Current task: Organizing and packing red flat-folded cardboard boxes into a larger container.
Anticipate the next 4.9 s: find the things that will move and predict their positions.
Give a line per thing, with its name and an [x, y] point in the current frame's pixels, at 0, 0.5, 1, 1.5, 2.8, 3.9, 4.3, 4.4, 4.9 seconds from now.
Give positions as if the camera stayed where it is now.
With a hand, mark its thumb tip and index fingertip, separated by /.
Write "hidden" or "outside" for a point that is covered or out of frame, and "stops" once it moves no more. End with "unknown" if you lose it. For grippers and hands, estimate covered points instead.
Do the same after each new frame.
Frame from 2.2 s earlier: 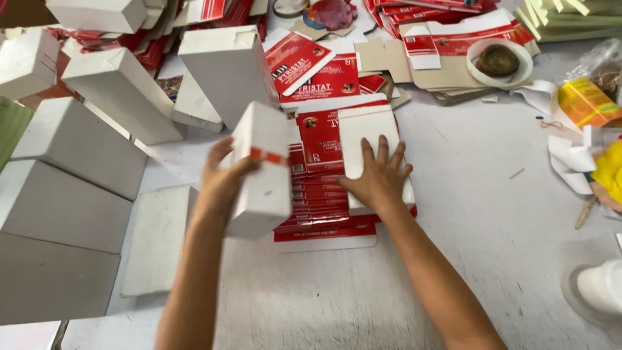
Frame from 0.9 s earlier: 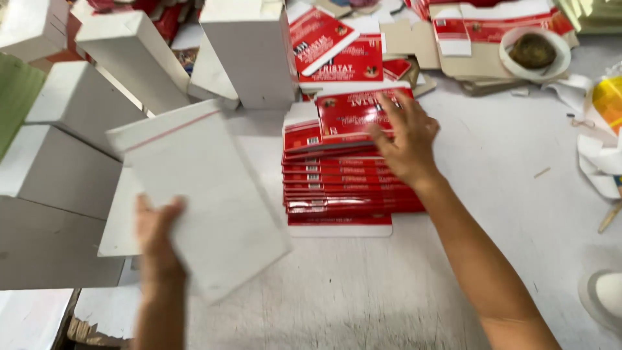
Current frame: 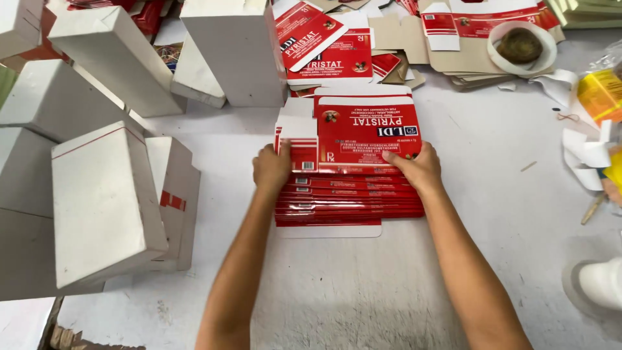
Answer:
thick stack of red flat-folded cartons: [350, 151] [375, 236] [384, 257] [385, 297] [409, 322] [511, 210] [415, 236] [412, 233] [417, 226]
left hand: [286, 142]/[268, 148] [296, 244]/[285, 227] [334, 213]/[314, 203] [346, 291]/[321, 248] [351, 342]/[324, 311] [389, 259]/[355, 202] [351, 234]/[367, 216] [344, 238]/[364, 221] [341, 232]/[360, 214]
right hand: [385, 158]/[401, 152] [436, 249]/[444, 232] [433, 213]/[443, 194] [447, 307]/[446, 266] [468, 324]/[462, 307] [556, 268]/[586, 253] [496, 341]/[506, 306] [500, 344]/[511, 314] [561, 315]/[534, 277]

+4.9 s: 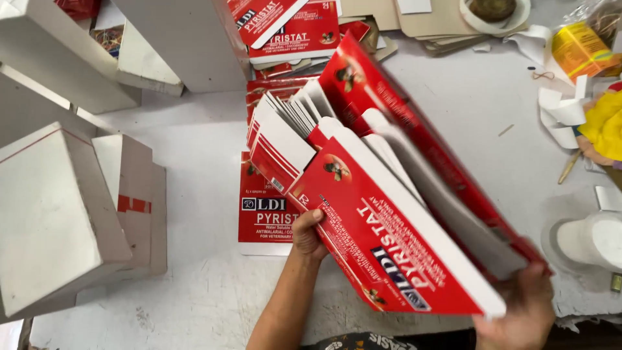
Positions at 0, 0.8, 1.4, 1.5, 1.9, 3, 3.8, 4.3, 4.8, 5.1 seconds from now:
thick stack of red flat-folded cartons: [389, 199] [314, 215] [384, 253] [388, 266] [367, 251] [384, 300] [405, 295] [429, 317] stops
left hand: [320, 212]/[339, 191] [277, 213]/[282, 180] [362, 287]/[375, 213] [358, 291]/[379, 223] [362, 281]/[404, 197] [237, 264]/[258, 260] [253, 277]/[275, 269] [309, 314]/[291, 281] [319, 337]/[286, 265] outside/[287, 276]

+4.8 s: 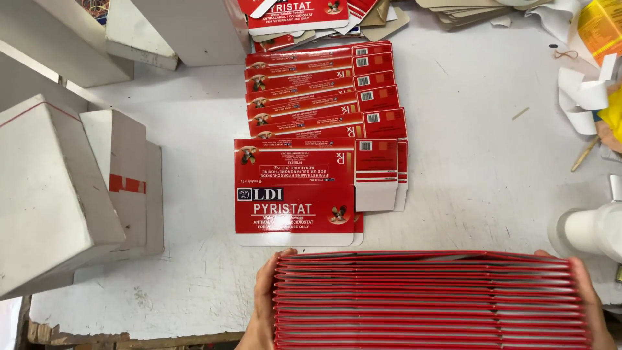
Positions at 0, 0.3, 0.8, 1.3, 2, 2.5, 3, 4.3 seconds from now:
left hand: [306, 330]/[274, 256] outside/[275, 268] [254, 309]/[272, 252] [258, 302]/[270, 244] [263, 298]/[272, 252] [258, 302]/[274, 244] [261, 303]/[271, 246] [263, 302]/[278, 258]
right hand: [575, 260]/[542, 255] [577, 286]/[555, 259] [604, 324]/[552, 266] [548, 314]/[556, 249] [612, 306]/[554, 238] outside/[549, 260] outside/[559, 265] [584, 296]/[534, 269]

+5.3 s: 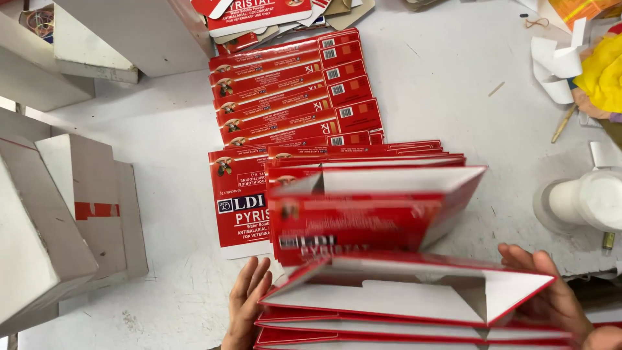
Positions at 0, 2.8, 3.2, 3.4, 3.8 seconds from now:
thick stack of red flat-folded cartons: [408, 297] [365, 274] [373, 268] [373, 269] [365, 268]
left hand: [258, 283]/[254, 262] [220, 311]/[241, 294] unknown
right hand: [578, 309]/[540, 262] [486, 318]/[521, 260] [470, 327]/[507, 252] [466, 320]/[500, 247] [464, 317]/[496, 242]

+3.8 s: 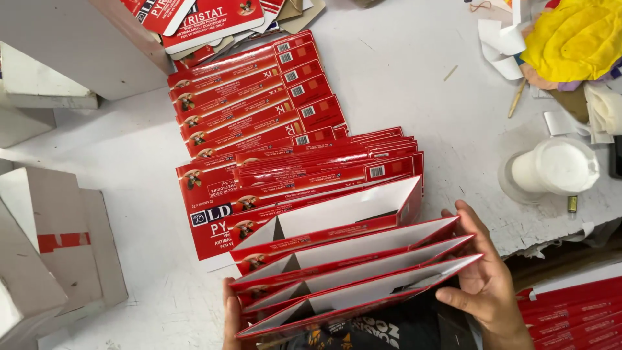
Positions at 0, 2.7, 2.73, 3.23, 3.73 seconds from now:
thick stack of red flat-folded cartons: [350, 258] hidden hidden [423, 292] [459, 315]
right hand: [442, 290]/[465, 214] outside outside [434, 338]/[401, 250] [480, 340]/[507, 283]

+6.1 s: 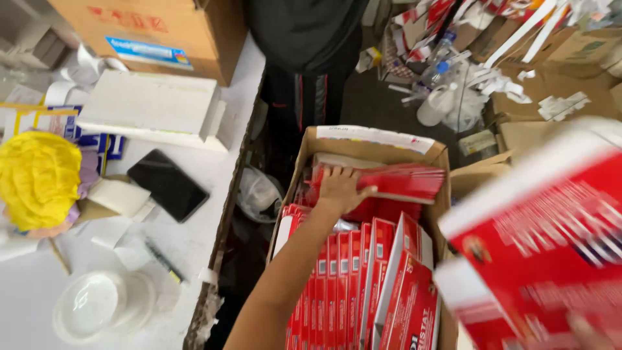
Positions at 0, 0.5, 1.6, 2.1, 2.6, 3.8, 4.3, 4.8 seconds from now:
bundle of red flat-folded cartons: [379, 182] [359, 191] hidden hidden hidden hidden hidden hidden
left hand: [377, 189]/[360, 169] [367, 195]/[350, 175] outside outside outside outside outside outside

